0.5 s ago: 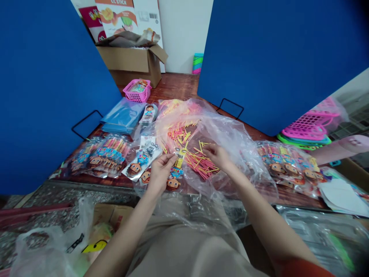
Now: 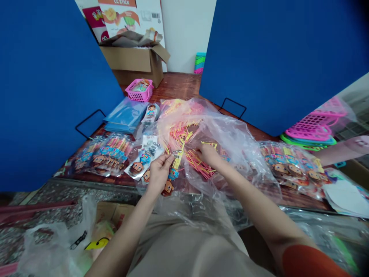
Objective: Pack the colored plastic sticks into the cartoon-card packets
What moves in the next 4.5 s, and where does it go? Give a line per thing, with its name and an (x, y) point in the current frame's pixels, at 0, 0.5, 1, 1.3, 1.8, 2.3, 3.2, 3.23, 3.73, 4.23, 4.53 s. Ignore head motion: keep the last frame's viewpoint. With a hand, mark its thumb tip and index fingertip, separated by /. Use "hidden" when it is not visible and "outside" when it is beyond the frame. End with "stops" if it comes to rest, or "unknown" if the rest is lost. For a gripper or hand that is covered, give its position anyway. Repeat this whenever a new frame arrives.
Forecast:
cartoon-card packet: (172, 175) (175, 173) (184, 175) (189, 178) (193, 179) (197, 179) (192, 177) (190, 177) (90, 150) (88, 155) (84, 157)
bunch of yellow sticks: (178, 160) (178, 163) (188, 164) (193, 166) (198, 167) (200, 169) (195, 167) (195, 166) (94, 141) hidden hidden
few pink and yellow sticks: hidden (191, 156) (205, 142) (201, 145) (203, 149) hidden hidden hidden hidden hidden hidden
left hand: (175, 157)/(176, 157) (178, 158)/(177, 160) (188, 159)/(186, 159) (193, 160)/(191, 159) (198, 161)/(196, 161) (201, 160)/(199, 161) (201, 174)/(197, 171) (201, 174)/(196, 171) (101, 150)/(94, 148) (89, 151)/(82, 148) (141, 152)/(139, 151)
right hand: (198, 152)/(197, 154) (191, 153)/(192, 155) (207, 137)/(206, 141) (206, 139)/(206, 141) (205, 145)/(206, 146) (203, 153)/(203, 152) (196, 159)/(197, 157) (195, 160)/(196, 159) (194, 162)/(193, 158) (189, 164)/(187, 163) (189, 160)/(186, 159)

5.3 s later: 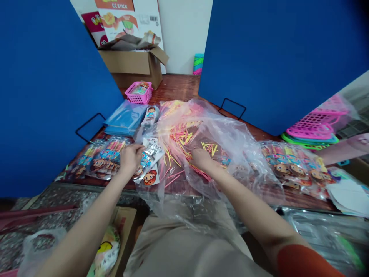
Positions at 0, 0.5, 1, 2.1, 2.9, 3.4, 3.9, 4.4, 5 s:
cartoon-card packet: (145, 160) (139, 155) (156, 166) (188, 183) (191, 180) (192, 180) (194, 181) (196, 180) (194, 178)
bunch of pink sticks: hidden hidden (203, 145) (210, 143) (199, 158) (195, 168) (197, 169) (198, 169) (195, 168)
left hand: (144, 147)/(145, 149) (148, 149)/(143, 148) (166, 154)/(163, 162) (194, 166)/(193, 166) (194, 164)/(194, 162) (195, 162)/(195, 163) (196, 162)/(197, 163) (204, 173)/(197, 173) (202, 170)/(195, 171)
right hand: (191, 159)/(192, 158) (193, 161)/(190, 155) (197, 149)/(200, 152) (210, 139)/(197, 144) (205, 147)/(196, 151) (199, 159)/(197, 163) (200, 158)/(201, 161) (198, 161)/(199, 159) (194, 165)/(195, 148)

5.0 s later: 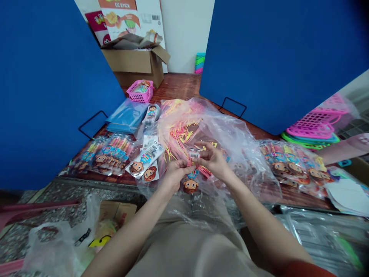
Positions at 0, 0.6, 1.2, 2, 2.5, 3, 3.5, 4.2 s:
cartoon-card packet: (192, 174) (195, 174) (211, 165) (195, 176) (182, 171) (119, 160) (86, 154) (87, 154)
bunch of pink sticks: (193, 165) (196, 163) (204, 159) (196, 163) (187, 163) hidden hidden hidden
left hand: (199, 167)/(193, 167) (200, 173)/(197, 168) (209, 173)/(206, 165) (204, 172)/(199, 168) (186, 158)/(186, 164) unknown
right hand: (192, 161)/(194, 146) (200, 146)/(197, 148) (204, 147)/(199, 146) (202, 148)/(204, 151) (219, 137)/(218, 141) (193, 157)/(197, 160) (192, 159)/(192, 161) (209, 164)/(208, 161)

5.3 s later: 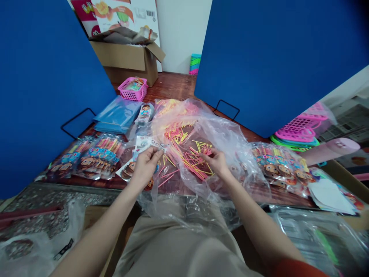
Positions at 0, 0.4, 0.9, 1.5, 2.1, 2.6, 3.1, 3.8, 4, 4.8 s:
cartoon-card packet: (150, 163) (172, 178) (183, 184) (186, 180) (188, 178) (189, 176) (182, 176) (173, 177) (176, 180) (187, 181)
bunch of pink sticks: (204, 153) (202, 153) (203, 149) (203, 149) (201, 151) (192, 164) (185, 165) (176, 167) (180, 169) (189, 168)
few orange-pink sticks: hidden hidden hidden hidden hidden hidden hidden (192, 145) (194, 143) (192, 156)
left hand: (163, 150)/(160, 156) (182, 161)/(179, 163) (194, 167)/(191, 166) (194, 164)/(191, 164) (196, 162)/(193, 162) (192, 156)/(193, 160) unknown
right hand: (200, 154)/(202, 155) (197, 153)/(201, 155) (202, 142)/(205, 143) (202, 145)/(205, 145) (202, 148)/(203, 147) (202, 149)/(191, 148) (205, 147)/(203, 147) (191, 148)/(192, 150) (192, 143)/(193, 147) (194, 152)/(193, 148)

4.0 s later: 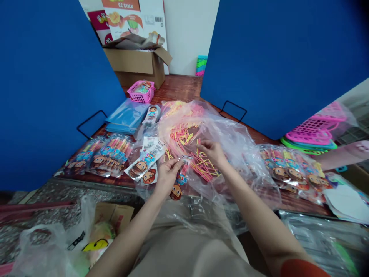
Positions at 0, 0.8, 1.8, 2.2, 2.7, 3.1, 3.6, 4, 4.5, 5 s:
cartoon-card packet: (180, 180) (191, 181) (194, 182) (195, 183) (191, 173) (182, 173) (86, 154) (84, 157) stops
cartoon-card packet: (146, 160) (146, 160) (146, 160) (146, 160) (146, 160) (146, 160) (146, 160) (146, 160) (147, 159) (146, 149)
bunch of pink sticks: (184, 169) (194, 169) (197, 170) (198, 172) (194, 165) (185, 164) (90, 144) hidden hidden hidden
few orange-pink sticks: (198, 144) (196, 157) hidden hidden hidden hidden hidden hidden hidden hidden
left hand: (185, 161)/(184, 165) (194, 161)/(191, 161) (196, 161)/(195, 162) (198, 163)/(196, 163) (198, 170)/(195, 168) (191, 168)/(187, 172) (98, 147)/(91, 148) (138, 150)/(136, 148) (151, 148)/(148, 152) (155, 145)/(147, 143)
right hand: (196, 145)/(198, 148) (198, 153)/(197, 150) (197, 162)/(198, 161) (198, 162)/(200, 165) (192, 164)/(195, 147) (185, 164)/(188, 147) (182, 165)/(182, 161) (185, 160)/(184, 157) (205, 164)/(205, 161) (208, 170)/(205, 167)

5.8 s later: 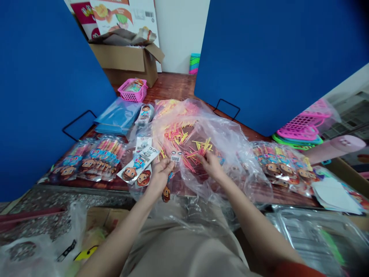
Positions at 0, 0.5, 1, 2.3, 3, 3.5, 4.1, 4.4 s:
cartoon-card packet: (171, 175) (175, 179) (180, 183) (189, 172) (178, 172) (175, 172) (182, 176) (185, 177)
bunch of pink and yellow sticks: (203, 150) (209, 150) (215, 146) (194, 158) (179, 163) (176, 163) (185, 167) (188, 169)
right hand: (198, 154)/(202, 157) (204, 149)/(199, 154) (209, 145)/(204, 148) (199, 146)/(191, 150) (192, 156)/(194, 158) (184, 161)/(183, 162) (202, 138)/(204, 137) (196, 145)/(202, 141)

